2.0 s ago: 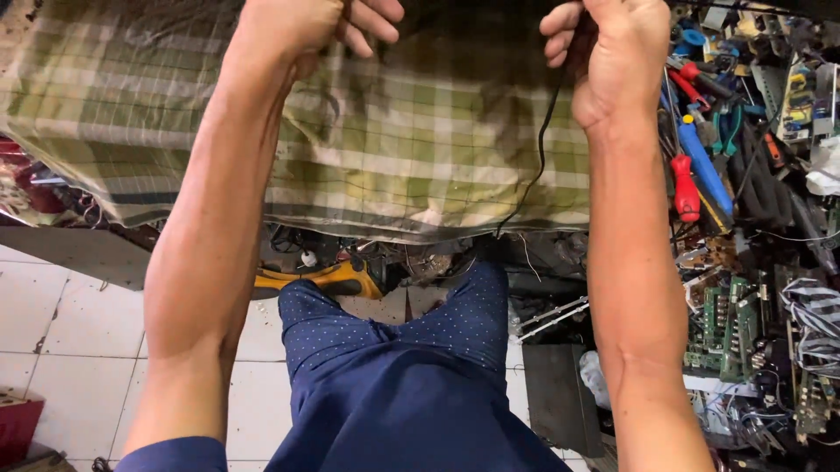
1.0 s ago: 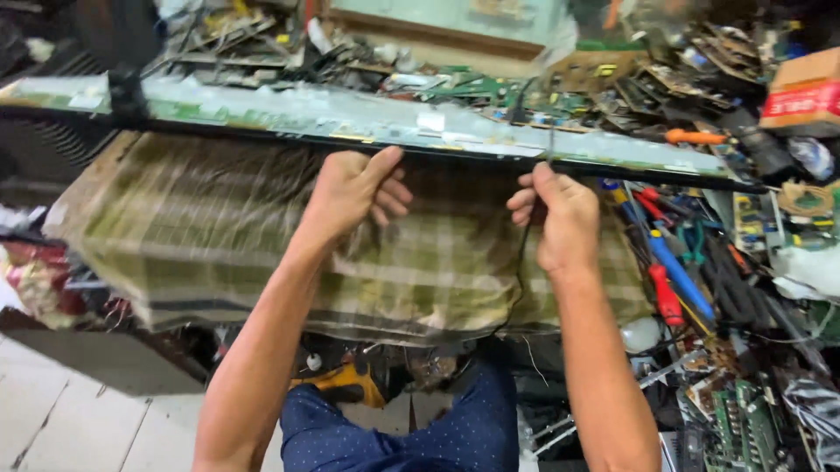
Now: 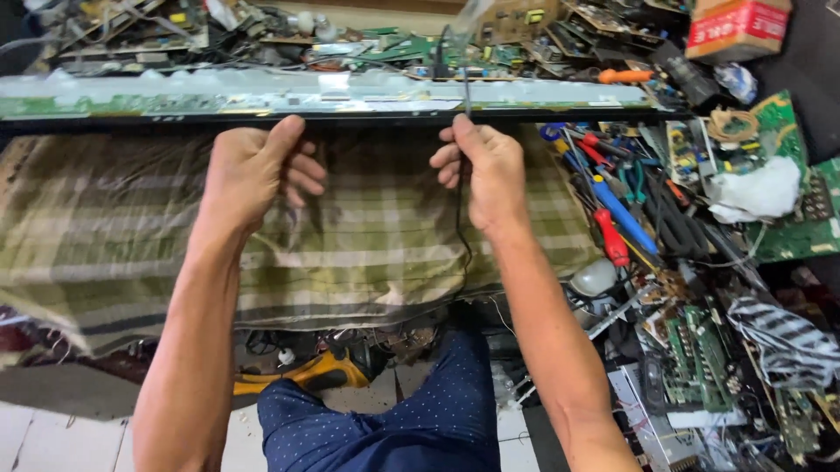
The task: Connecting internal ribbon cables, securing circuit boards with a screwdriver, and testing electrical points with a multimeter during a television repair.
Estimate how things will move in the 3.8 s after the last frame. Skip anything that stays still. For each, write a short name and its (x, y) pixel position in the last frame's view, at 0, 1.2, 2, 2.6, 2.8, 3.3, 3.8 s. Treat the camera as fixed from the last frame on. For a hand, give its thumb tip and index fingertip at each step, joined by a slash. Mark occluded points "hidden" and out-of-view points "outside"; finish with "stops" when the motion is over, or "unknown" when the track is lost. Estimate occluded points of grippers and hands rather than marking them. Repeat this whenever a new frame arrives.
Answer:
flat-screen TV with open metal back: (341, 102) (384, 60) (384, 59) (381, 58) (385, 58) (387, 71) (386, 77)
black power cord: (466, 249) (489, 211) (505, 218) stops
left hand: (294, 117)/(312, 153) (282, 38)/(298, 81) (282, 37)/(301, 78) (291, 56)/(307, 110) (289, 53)/(304, 106) (294, 60)/(309, 95) (284, 64)/(301, 97)
right hand: (461, 116)/(446, 135) (473, 57)/(464, 65) (510, 55)/(496, 67) (508, 80)/(492, 92) (507, 76)/(492, 88) (513, 71)/(497, 78) (512, 69)/(495, 83)

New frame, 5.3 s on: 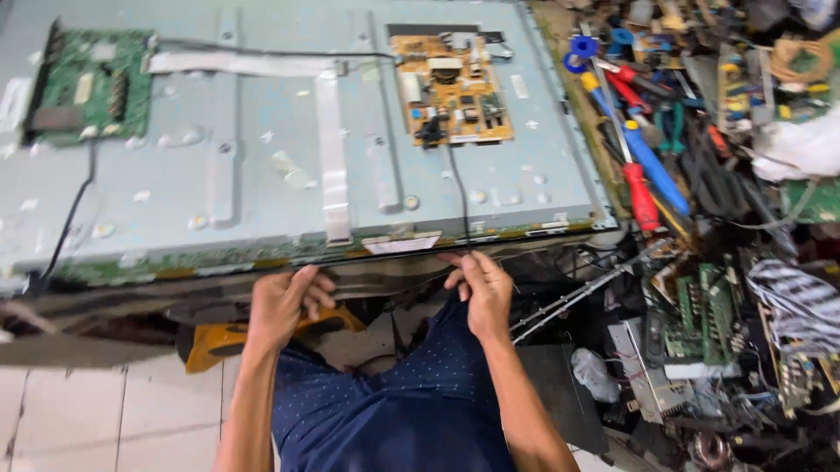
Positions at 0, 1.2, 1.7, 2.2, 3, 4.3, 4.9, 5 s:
flat-screen TV with open metal back: (282, 125) (254, 123) stops
black power cord: (466, 236) (471, 234) (463, 244) (464, 246) (459, 244) (434, 259) (432, 259) (430, 250)
left hand: (310, 267)/(328, 286) (348, 284)/(349, 282) (357, 281)/(361, 283) (378, 291)/(384, 297) (404, 359)/(399, 368) (385, 330)/(398, 330) (339, 347)/(349, 359) (342, 340)/(354, 347)
right hand: (467, 258)/(456, 248) (466, 272)/(460, 260) (453, 280)/(448, 268) (455, 283)/(449, 271) (445, 302)/(441, 286) (486, 172)/(478, 166) (419, 113)/(425, 113) (427, 113)/(430, 112)

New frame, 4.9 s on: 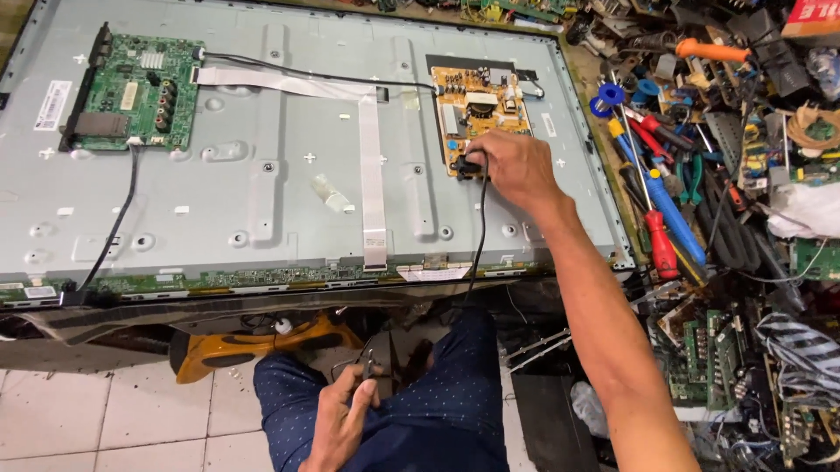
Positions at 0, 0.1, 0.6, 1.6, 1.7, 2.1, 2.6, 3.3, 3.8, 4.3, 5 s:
black power cord: (466, 295) (465, 286) (524, 254) (310, 323) (326, 318) (470, 370) (443, 374) (339, 389) (216, 423) (376, 389) (118, 225)
left hand: (368, 378)/(375, 391) (372, 372)/(381, 379) (379, 369)/(397, 359) (287, 370)/(349, 330) (324, 359)/(370, 334) (481, 406)/(482, 395) (438, 398)/(452, 388) (322, 389)/(337, 373) unknown
right hand: (461, 151)/(465, 151) (467, 151)/(470, 150) (514, 153)/(511, 143) (411, 421)/(397, 404) (414, 413)/(399, 382) (497, 363)/(468, 331) (464, 357)/(452, 340) (400, 430)/(391, 430) (441, 391)/(429, 380) (387, 412)/(386, 403) (500, 366)/(484, 330)

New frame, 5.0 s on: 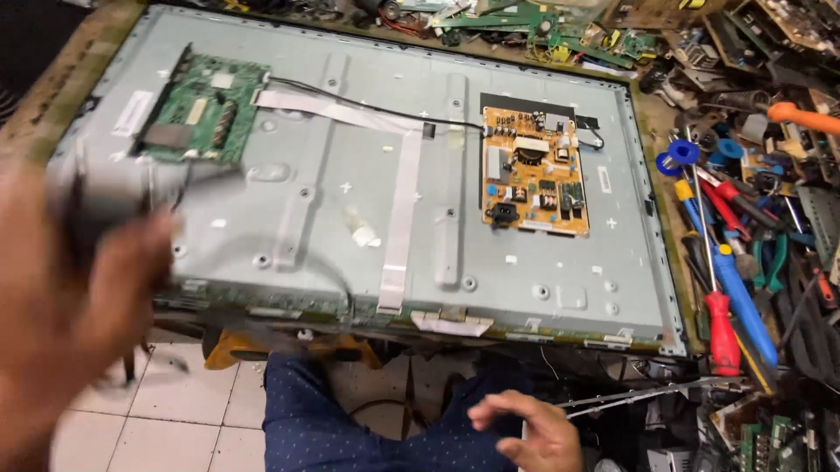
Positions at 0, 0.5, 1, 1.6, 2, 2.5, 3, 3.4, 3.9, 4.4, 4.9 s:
black power cord: (144, 229) (367, 73) (341, 95) outside outside (251, 82) (259, 54) (267, 21) stops
left hand: (168, 228)/(128, 218) (408, 38)/(388, 35) (393, 160)/(385, 135) outside outside (201, 1)/outside unknown
right hand: (497, 446)/(489, 398) (527, 401)/(512, 380) (630, 341)/(617, 331) (713, 335)/(704, 330) (691, 339)/(691, 339) (701, 347)/(709, 344) (720, 334)/(746, 331) (735, 312)/(749, 304) (619, 154)/(614, 145) (598, 148)/(598, 144) (585, 128)/(586, 135)

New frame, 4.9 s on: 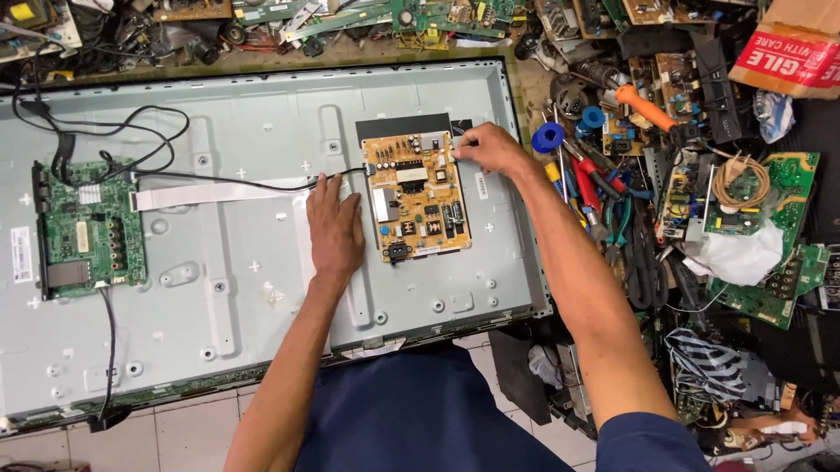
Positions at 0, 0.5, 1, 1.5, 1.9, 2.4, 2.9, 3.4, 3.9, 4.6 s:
short black wire with white connector: (463, 148) (462, 148) (463, 144) (462, 149) (467, 140) (475, 147) (485, 144) stops
left hand: (357, 206)/(357, 196) (356, 207)/(358, 197) (356, 207)/(357, 198) (354, 208)/(357, 201) (354, 208)/(358, 200) (352, 201)/(354, 188) (370, 175)/(366, 165) (370, 173)/(366, 170) stops
right hand: (455, 152)/(458, 154) (456, 156)/(458, 156) (456, 152)/(460, 154) (454, 155)/(458, 158) (461, 150)/(463, 151) (475, 152)/(472, 139) (494, 230)/(499, 209) (493, 233)/(494, 221) stops

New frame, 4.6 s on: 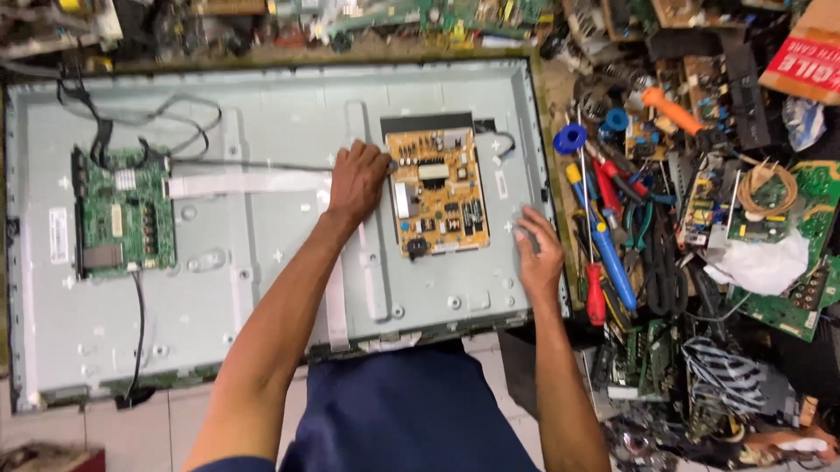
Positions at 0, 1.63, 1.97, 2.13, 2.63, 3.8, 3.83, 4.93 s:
long red-handled screwdriver: (592, 273) (595, 266) (629, 256) (683, 237) (729, 305) (653, 268) (653, 268) (647, 264)
left hand: (391, 161)/(385, 161) (347, 162)/(351, 149) (375, 223)/(380, 215) (399, 253)/(402, 239) (395, 263)/(398, 243) stops
right hand: (518, 225)/(516, 217) (585, 300)/(602, 285) (638, 290)/(644, 278) (725, 271)/(737, 270) outside (826, 334)/(740, 270) (827, 335)/(740, 270) (819, 319)/(736, 261)

